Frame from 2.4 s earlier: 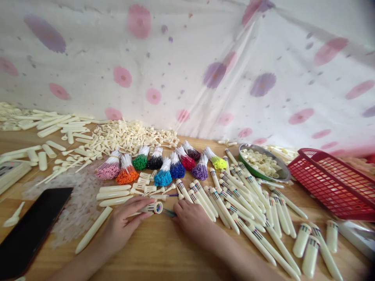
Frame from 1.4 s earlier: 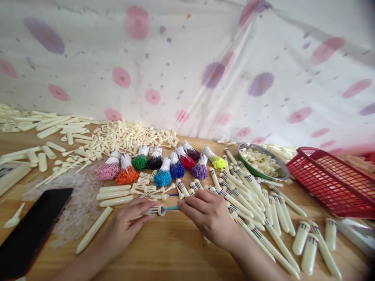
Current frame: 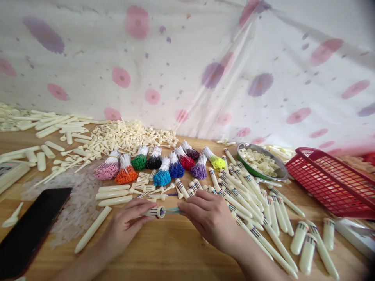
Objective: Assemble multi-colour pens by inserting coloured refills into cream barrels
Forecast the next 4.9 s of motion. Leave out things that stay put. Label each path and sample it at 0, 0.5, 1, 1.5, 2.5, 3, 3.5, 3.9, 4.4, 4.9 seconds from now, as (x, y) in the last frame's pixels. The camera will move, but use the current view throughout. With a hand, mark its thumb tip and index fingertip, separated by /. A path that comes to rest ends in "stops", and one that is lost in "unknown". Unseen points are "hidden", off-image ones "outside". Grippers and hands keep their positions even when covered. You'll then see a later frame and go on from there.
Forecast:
cream multi-colour pen barrel: (150, 212) (151, 214) (150, 214) (151, 216) (151, 222) (150, 219) (148, 217) (145, 213) (146, 216) (144, 207)
teal-tipped tweezers: (175, 210) (175, 212) (172, 213) (172, 218) (173, 225) (172, 222) (173, 218) (191, 208) (173, 215) (183, 190)
left hand: (150, 214)/(157, 204) (151, 216)/(158, 205) (149, 214)/(156, 206) (150, 216)/(156, 208) (149, 221)/(155, 217) (150, 219)/(155, 213) (150, 217)/(153, 212) (148, 215)/(149, 211) (151, 216)/(151, 213) (148, 209)/(145, 206)
right hand: (184, 209)/(179, 210) (182, 210)/(178, 214) (179, 211)/(175, 217) (179, 222)/(175, 221) (180, 230)/(178, 226) (180, 230)/(175, 223) (182, 221)/(178, 217) (188, 214)/(184, 209) (173, 221)/(172, 220) (180, 192)/(183, 196)

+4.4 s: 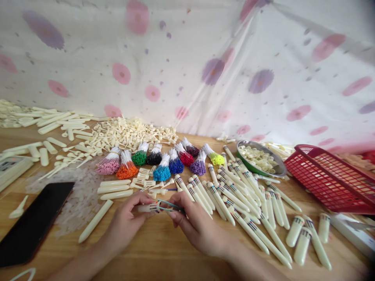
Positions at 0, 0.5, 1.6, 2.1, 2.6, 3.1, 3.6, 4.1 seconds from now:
cream multi-colour pen barrel: (146, 208) (144, 201) (144, 200) (145, 201) (145, 202) (145, 202) (150, 208) (151, 210)
teal-tipped tweezers: (172, 207) (181, 184) (178, 200) stops
yellow-tipped ink refill: hidden hidden hidden hidden (229, 156) (183, 195) (177, 208) (176, 212)
left hand: (151, 209)/(151, 206) (148, 202)/(145, 199) (147, 201)/(144, 198) (148, 203)/(145, 200) (148, 202)/(146, 201) (144, 201)/(146, 200) (147, 206)/(152, 205) (149, 209)/(154, 206)
right hand: (172, 213)/(171, 212) (179, 186)/(182, 190) (213, 156)/(214, 154) (216, 158)/(220, 162) (235, 156)/(235, 159) (196, 203)/(205, 203) (191, 211)/(200, 209) (187, 214)/(195, 212)

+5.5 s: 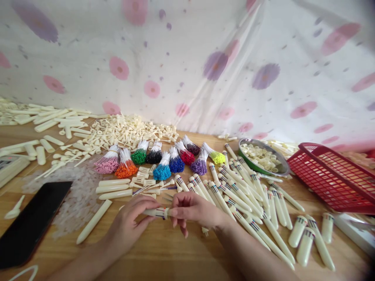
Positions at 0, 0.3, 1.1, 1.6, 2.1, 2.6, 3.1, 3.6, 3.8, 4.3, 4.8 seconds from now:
cream multi-colour pen barrel: (153, 212) (152, 209) (146, 207) (153, 215) (154, 215) (154, 216) (156, 220) (155, 218) stops
teal-tipped tweezers: (169, 199) (169, 199) (182, 191) (174, 206) (174, 207) (174, 209) (177, 212) (176, 211) (176, 211) (177, 209) (179, 208)
left hand: (153, 210)/(158, 206) (151, 209)/(155, 203) (147, 207)/(148, 204) (151, 220)/(164, 205) (152, 221)/(163, 206) (153, 221)/(163, 208) (155, 224)/(169, 209) (156, 223)/(165, 209) (155, 225)/(165, 210) (157, 223)/(165, 210) (154, 221)/(164, 208)
right hand: (171, 215)/(177, 217) (173, 192)/(178, 207) (180, 194)/(178, 190) (185, 210)/(176, 204) (184, 211)/(177, 207) (185, 214)/(176, 207) (185, 219)/(178, 213) (182, 217)/(181, 216) (183, 219)/(181, 217) (183, 214)/(181, 216) (186, 206)/(184, 214)

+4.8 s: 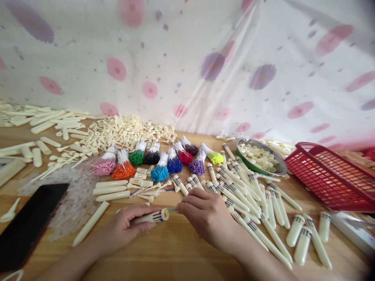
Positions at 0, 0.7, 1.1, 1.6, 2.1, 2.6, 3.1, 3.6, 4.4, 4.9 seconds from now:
cream multi-colour pen barrel: (151, 218) (148, 210) (140, 205) (131, 203) (135, 198) (140, 203) (144, 208) (150, 212) (156, 198) (160, 205)
teal-tipped tweezers: (175, 209) (168, 209) (167, 206) (173, 208) (173, 208) (173, 208) (173, 208) (173, 208) (173, 208) hidden
cream pen end cap with stem: hidden hidden hidden hidden (164, 187) (165, 200) (157, 206) (162, 206) (174, 189) (168, 181)
left hand: (151, 223)/(161, 209) (144, 207)/(154, 206) (138, 205)/(140, 203) (138, 202)/(131, 200) (139, 199)/(137, 194) (141, 205)/(142, 200) (144, 209)/(148, 203) (152, 213)/(154, 208) (149, 202)/(147, 204) (162, 212)/(158, 220)
right hand: (184, 207)/(181, 215) (178, 212)/(173, 213) (173, 209)/(173, 208) (174, 192)/(173, 193) (171, 185)/(171, 183) (174, 204)/(172, 198) (159, 211)/(162, 207) (164, 193)/(170, 210) (172, 177)/(177, 196) (178, 178)/(165, 186)

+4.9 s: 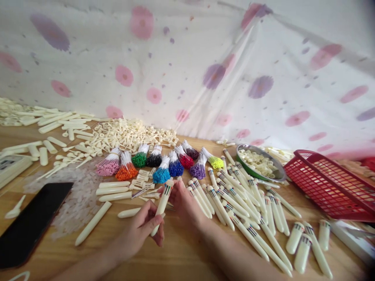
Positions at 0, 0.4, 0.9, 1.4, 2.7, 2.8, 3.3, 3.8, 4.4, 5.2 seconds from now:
cream multi-colour pen barrel: (162, 206) (161, 212) (164, 212) (167, 216) (165, 212) (166, 212) (165, 212) (164, 211) (169, 217) (167, 220)
cream pen end cap with stem: (170, 183) (169, 187) (172, 187) (176, 193) (172, 185) (173, 186) (173, 186) (173, 183) (178, 192) (172, 192)
left hand: (164, 213)/(160, 221) (164, 217)/(166, 202) (165, 218)/(169, 210) (168, 220)/(171, 216) (165, 216)/(170, 219) (167, 216)/(170, 219) (165, 216)/(169, 223) (163, 212)/(169, 222) (168, 218)/(173, 220) (170, 223)/(166, 229)
right hand: (181, 180)/(167, 188) (166, 190)/(158, 196) (178, 178)/(160, 197) (177, 182)/(169, 193) (173, 198)/(163, 181) (181, 188)/(162, 181) (184, 178)/(163, 183) (171, 195)/(163, 181) (177, 182)/(166, 185) (175, 183)/(166, 192)

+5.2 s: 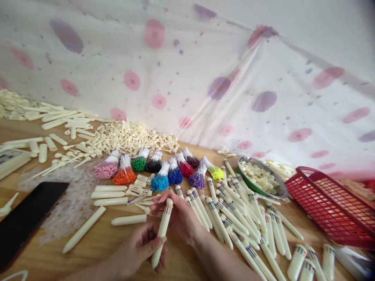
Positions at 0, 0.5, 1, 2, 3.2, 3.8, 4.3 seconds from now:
cream multi-colour pen barrel: (162, 233) (192, 202) hidden hidden hidden hidden hidden
cream pen end cap with stem: (170, 201) (191, 182) hidden hidden hidden hidden hidden
plain cream lower pen barrel: (129, 220) (129, 220) (129, 220) (126, 208) (145, 226) (148, 229) (149, 223)
left hand: (165, 236)/(160, 242) (161, 231)/(165, 232) (135, 201)/(137, 197) (134, 202)/(135, 202) (145, 226)/(147, 234) (150, 230)/(155, 230) (149, 226)/(151, 228)
right hand: (174, 192)/(164, 201) (196, 175)/(183, 181) (221, 175)/(222, 181) (148, 196)/(143, 190) (155, 216)/(162, 222) (157, 210)/(163, 228) (157, 201)/(167, 219)

